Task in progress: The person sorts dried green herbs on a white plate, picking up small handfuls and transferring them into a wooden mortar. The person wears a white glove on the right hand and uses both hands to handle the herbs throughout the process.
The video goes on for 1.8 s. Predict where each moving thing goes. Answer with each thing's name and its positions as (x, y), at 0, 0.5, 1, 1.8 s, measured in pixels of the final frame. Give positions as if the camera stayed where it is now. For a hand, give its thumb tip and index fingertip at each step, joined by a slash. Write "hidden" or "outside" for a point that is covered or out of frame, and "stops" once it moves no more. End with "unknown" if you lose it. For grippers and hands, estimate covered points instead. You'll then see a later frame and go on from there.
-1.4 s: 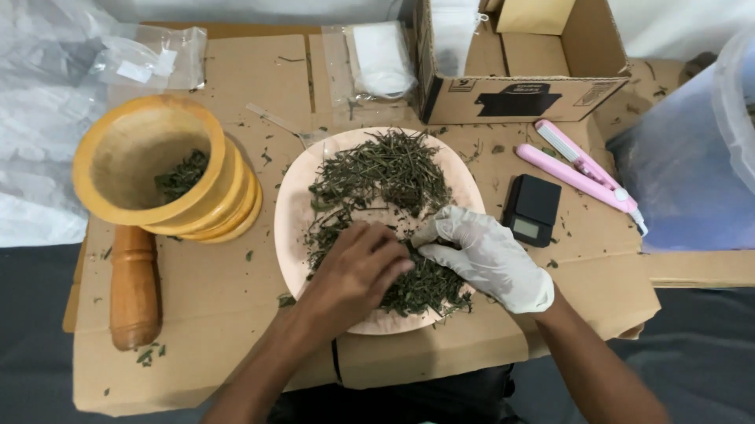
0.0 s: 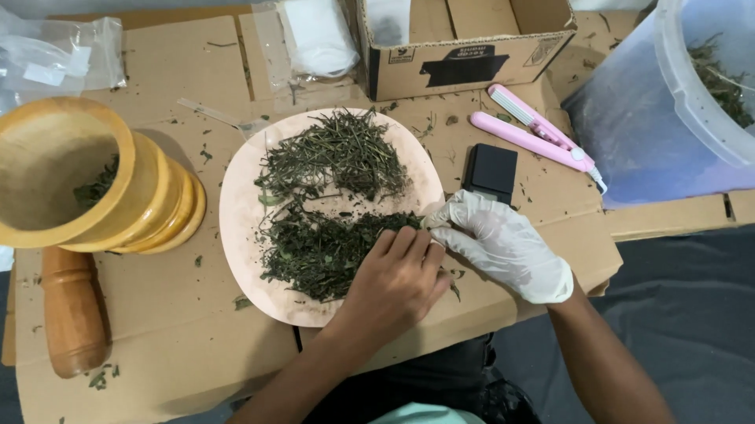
left hand: (450, 269)/(430, 254) (390, 241)/(378, 234) (364, 237)/(365, 230) (368, 234)/(368, 229)
right hand: (432, 227)/(428, 225) (432, 227)/(436, 225) (392, 260)/(385, 237) (389, 223)/(386, 209)

